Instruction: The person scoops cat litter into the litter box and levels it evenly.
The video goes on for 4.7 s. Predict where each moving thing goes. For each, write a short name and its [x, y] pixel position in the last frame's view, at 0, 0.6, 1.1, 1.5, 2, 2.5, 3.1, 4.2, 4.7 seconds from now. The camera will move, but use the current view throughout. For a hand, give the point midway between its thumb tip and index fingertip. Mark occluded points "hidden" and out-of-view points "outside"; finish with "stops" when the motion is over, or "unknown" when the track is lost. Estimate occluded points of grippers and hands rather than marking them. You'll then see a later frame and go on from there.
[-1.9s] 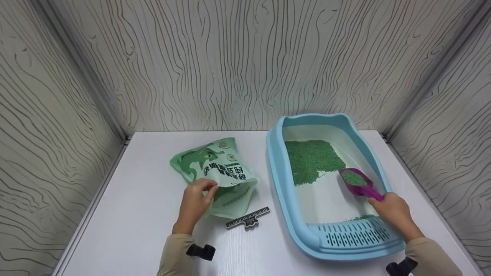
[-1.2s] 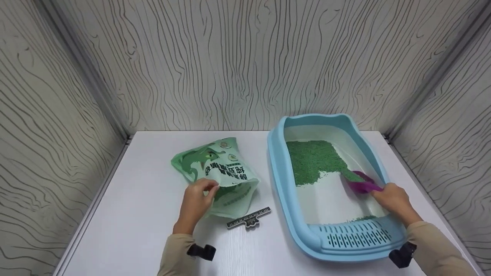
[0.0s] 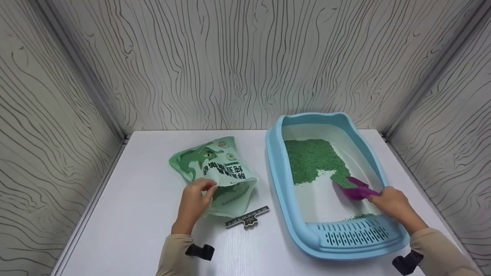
purple plastic scoop: [358, 190] [343, 185] [357, 185] [366, 190] [369, 192] [359, 193] [345, 192] [315, 192] [321, 192]
right hand: [379, 205] [364, 202] [377, 201] [388, 206] [389, 206] [380, 208] [367, 206] [338, 209] [346, 210]

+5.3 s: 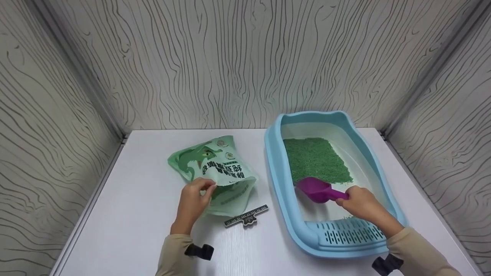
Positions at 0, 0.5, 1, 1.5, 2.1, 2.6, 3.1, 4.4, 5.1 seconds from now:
purple plastic scoop: [321, 191] [321, 190] [323, 189] [326, 184] [326, 180] [321, 178] [307, 182] [278, 202] [261, 207]
right hand: [347, 210] [347, 211] [350, 213] [354, 210] [355, 209] [351, 207] [338, 209] [307, 226] [291, 231]

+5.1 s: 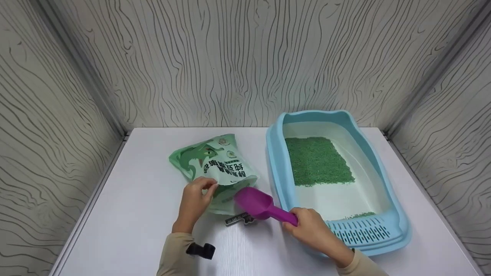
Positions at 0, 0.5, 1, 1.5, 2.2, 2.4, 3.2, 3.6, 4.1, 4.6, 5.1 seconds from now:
purple plastic scoop: [262, 206] [255, 208] [253, 204] [249, 201] [239, 194] [235, 193] [229, 191] stops
right hand: [292, 230] [282, 232] [276, 224] [272, 220] [257, 209] [252, 209] [242, 209] [240, 209] [240, 207] [239, 207] [245, 215]

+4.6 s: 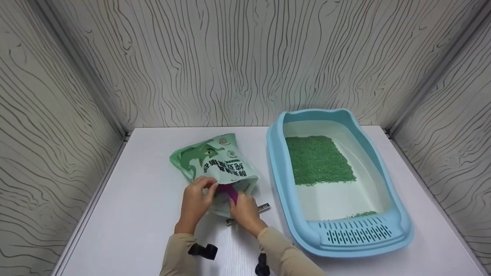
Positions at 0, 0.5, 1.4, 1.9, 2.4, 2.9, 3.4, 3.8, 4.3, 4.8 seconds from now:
purple plastic scoop: [229, 191] [232, 192] [232, 193] [234, 196] [237, 198] [240, 201] [242, 201] [242, 202] [243, 207] [243, 212]
right hand: [239, 207] [246, 215] [245, 214] [249, 220] [254, 223] [258, 227] [260, 228] [262, 229] [265, 234] [269, 241]

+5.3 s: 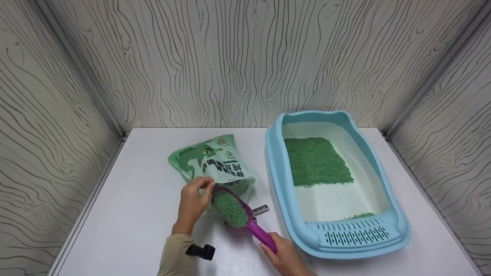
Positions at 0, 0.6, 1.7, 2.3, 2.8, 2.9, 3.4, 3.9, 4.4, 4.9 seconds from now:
purple plastic scoop: [242, 216] [245, 217] [253, 217] [259, 215] [269, 209] [271, 208] [278, 205] [287, 201] [297, 196] [308, 192]
right hand: [268, 247] [272, 250] [284, 249] [292, 246] [301, 241] [302, 241] [309, 239] [317, 234] [327, 232] [336, 227]

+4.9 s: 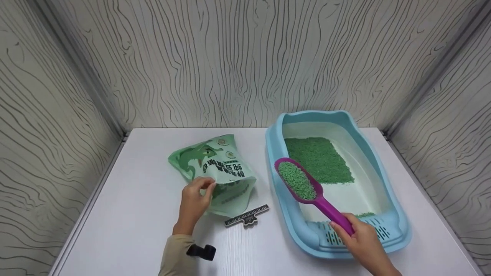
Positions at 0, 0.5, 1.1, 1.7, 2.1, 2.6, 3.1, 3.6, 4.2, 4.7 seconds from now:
purple plastic scoop: [309, 192] [319, 188] [333, 188] [345, 190] [352, 192] [356, 193] [362, 194] [363, 197] [366, 198] [368, 198]
right hand: [337, 227] [347, 224] [360, 225] [372, 227] [378, 229] [382, 230] [385, 231] [386, 231] [389, 229] [390, 226]

